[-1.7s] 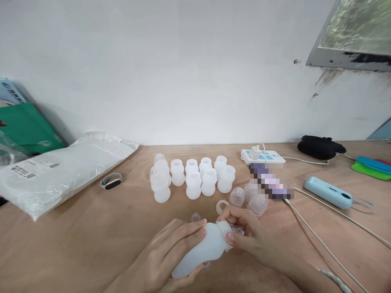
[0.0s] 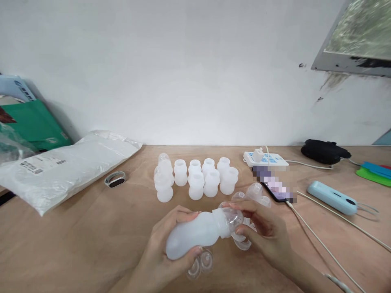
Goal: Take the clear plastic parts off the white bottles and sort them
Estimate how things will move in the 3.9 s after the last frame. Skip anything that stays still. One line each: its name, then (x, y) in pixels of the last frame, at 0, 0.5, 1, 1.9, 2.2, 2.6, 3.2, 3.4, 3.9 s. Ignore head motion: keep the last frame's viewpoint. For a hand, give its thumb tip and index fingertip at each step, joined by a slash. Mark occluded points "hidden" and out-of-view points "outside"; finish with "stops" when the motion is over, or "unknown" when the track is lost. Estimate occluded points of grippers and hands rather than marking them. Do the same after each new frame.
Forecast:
white plastic bottle: (194, 234) (191, 210) (187, 201) (181, 188) stops
clear collar with teat: (224, 222) (209, 204) (197, 193) (180, 179) stops
clear dome cap: (233, 220) (214, 203) (200, 191) (180, 174) stops
clear screw ring: (239, 231) (239, 231) (239, 231) (239, 231) (239, 231) (238, 229) (199, 217) (198, 220) (199, 222)
left hand: (200, 243)/(200, 218) (189, 219)/(190, 203) unknown
right hand: (235, 226)/(229, 208) (230, 219)/(226, 201) (228, 221)/(225, 212) (235, 213)/(230, 212) (228, 221)/(226, 217) (237, 234)/(228, 226) (200, 226)/(195, 214) (200, 221)/(197, 220) (200, 213)/(200, 221)

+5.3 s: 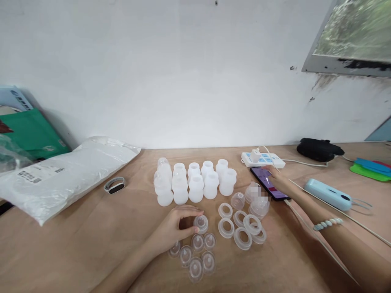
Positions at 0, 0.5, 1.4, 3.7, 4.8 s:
white plastic bottle: (179, 168) (179, 168) (179, 168) (198, 219) (200, 221)
clear silicone teat: (200, 222) (201, 222) (205, 225) (224, 200) (225, 211)
clear screw ring: (200, 225) (200, 225) (204, 228) (221, 203) (220, 213)
left hand: (201, 231)/(206, 215) (201, 231)/(205, 215) (205, 236)/(197, 220) (203, 237)/(203, 220) (202, 224)/(196, 215)
right hand: (260, 171)/(259, 166) (262, 176)/(252, 167) (203, 239)/(202, 225) (222, 206)/(222, 198) (219, 209)/(218, 210)

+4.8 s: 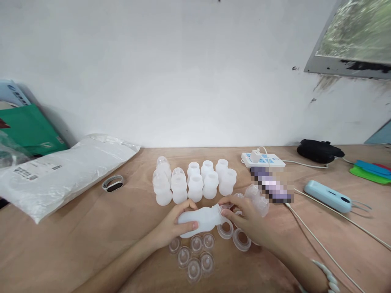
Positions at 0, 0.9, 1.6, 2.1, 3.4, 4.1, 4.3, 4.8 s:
white plastic bottle: (199, 221) (196, 218) (196, 219) (197, 222) (201, 224) (195, 213) (195, 212) (193, 218)
clear dome cap: (238, 201) (238, 201) (238, 201) (238, 201) (238, 201) (235, 200) (241, 188) (221, 209)
clear silicone teat: (225, 212) (222, 209) (222, 210) (224, 216) hidden (221, 202) (220, 201) (219, 210)
clear screw ring: (219, 214) (216, 209) (215, 211) (217, 217) (221, 220) (214, 204) (214, 204) (213, 211)
left hand: (201, 225)/(195, 216) (198, 218)/(192, 215) (198, 219)/(192, 217) (201, 224)/(193, 218) (206, 232)/(199, 222) (197, 218)/(193, 212) (196, 218)/(192, 212) (195, 224)/(192, 216)
right hand: (218, 210)/(217, 210) (220, 217)/(214, 207) (217, 216)/(212, 207) (218, 219)/(214, 204) (217, 213)/(223, 220) (240, 197)/(239, 200) (240, 190)/(241, 186) (222, 212)/(218, 201)

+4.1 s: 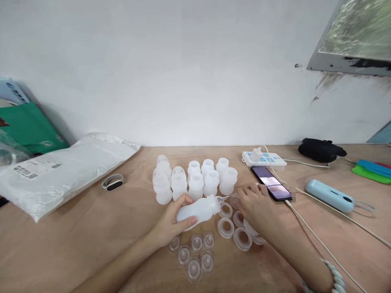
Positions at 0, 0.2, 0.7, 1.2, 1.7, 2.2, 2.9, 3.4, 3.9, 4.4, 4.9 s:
white plastic bottle: (195, 212) (195, 211) (193, 218) (192, 219) (178, 217) (177, 208) (180, 187) stops
clear dome cap: (236, 199) (244, 188) (223, 208) (217, 204) (183, 198) (176, 193) (179, 175) stops
clear silicone teat: (222, 201) (222, 200) (221, 209) (216, 205) (183, 200) (176, 194) (179, 176) stops
clear screw ring: (216, 203) (215, 203) (214, 211) (210, 208) (182, 206) (176, 199) (179, 180) stops
clear silicone teat: (174, 243) (174, 243) (174, 243) (174, 243) (174, 243) (174, 243) (174, 243) (174, 243) (177, 235) (208, 219) (207, 219)
clear screw ring: (225, 227) (225, 227) (225, 227) (225, 227) (225, 227) (225, 227) (225, 227) (225, 227) (226, 228) (221, 212) (208, 220)
left hand: (198, 217)/(193, 211) (197, 217)/(192, 211) (196, 224)/(192, 215) (195, 224)/(190, 217) (185, 221)/(184, 207) (176, 214)/(164, 224) (176, 206)/(185, 204) (176, 205)/(185, 201) (180, 247)/(183, 236) (212, 229)/(214, 215) (213, 232)/(213, 212)
right hand: (241, 197)/(240, 200) (241, 189)/(242, 185) (223, 211)/(220, 200) (216, 210)/(211, 197) (220, 198)/(215, 189) (232, 207)/(228, 206) (236, 209)/(229, 211) (234, 210)/(228, 213) (232, 234)/(223, 228) (224, 220)/(215, 206) (209, 222)/(207, 219)

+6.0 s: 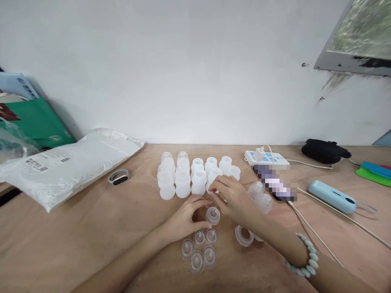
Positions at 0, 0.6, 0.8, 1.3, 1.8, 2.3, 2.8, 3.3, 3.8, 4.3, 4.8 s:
white plastic bottle: (199, 182) (198, 183) (202, 187) (184, 201) (193, 211) (198, 217) (201, 222) (201, 217) stops
clear silicone teat: (213, 215) (213, 216) (213, 216) (214, 215) (229, 198) (229, 205) (231, 211) (231, 207) (229, 209) stops
clear screw ring: (213, 216) (213, 217) (213, 217) (214, 216) (224, 198) (222, 206) (225, 212) (224, 208) (222, 212) stops
left hand: (212, 225)/(215, 209) (193, 207)/(201, 204) (197, 206)/(197, 194) (183, 211)/(178, 194) (188, 221)/(189, 201) (192, 231)/(195, 208) (195, 236)/(199, 210) (194, 230)/(195, 208) stops
right hand: (212, 193)/(210, 197) (205, 184)/(202, 182) (210, 188)/(210, 192) (214, 216)/(212, 204) (224, 206)/(221, 189) (220, 213)/(217, 196) (221, 208)/(221, 209) (225, 203)/(220, 193) (223, 212)/(218, 194) (227, 208)/(217, 193) (222, 222)/(220, 206)

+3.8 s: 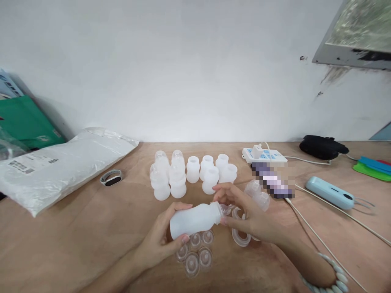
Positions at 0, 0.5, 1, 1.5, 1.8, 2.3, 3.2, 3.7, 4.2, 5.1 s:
white plastic bottle: (194, 221) (195, 219) (195, 219) (195, 218) (193, 216) (191, 213) (196, 196) (192, 183) stops
clear dome cap: (253, 190) (253, 190) (253, 190) (252, 190) (251, 190) (226, 199) (213, 176) (192, 166) (193, 169) (193, 169)
clear silicone teat: (225, 210) (225, 209) (224, 209) (225, 206) (225, 205) (221, 201) (212, 178) (202, 174) (193, 171) (193, 171)
clear screw ring: (218, 212) (217, 211) (217, 212) (216, 209) (214, 206) (212, 203) (207, 183) (192, 172) stops
clear silicone teat: (195, 240) (195, 240) (195, 240) (195, 240) (195, 240) (195, 240) (195, 240) (195, 240) (195, 239) (199, 223)
clear screw ring: (222, 208) (222, 208) (222, 208) (222, 208) (222, 208) (222, 208) (222, 208) (222, 208) (224, 207) (203, 223)
left hand: (188, 233)/(190, 209) (187, 233)/(190, 209) (188, 232)/(191, 210) (187, 233)/(190, 210) (186, 229)/(188, 207) (184, 227)/(184, 204) (191, 219)/(190, 194) (188, 217)/(194, 217) (193, 235)/(199, 239) (201, 225)/(200, 213)
right hand: (218, 213)/(214, 194) (222, 209)/(212, 193) (217, 223)/(215, 207) (230, 199)/(228, 186) (253, 182)/(253, 182) (230, 199)/(223, 187) (211, 183)/(207, 172) (192, 172)/(189, 162) (225, 204)/(224, 208) (208, 231)/(197, 215)

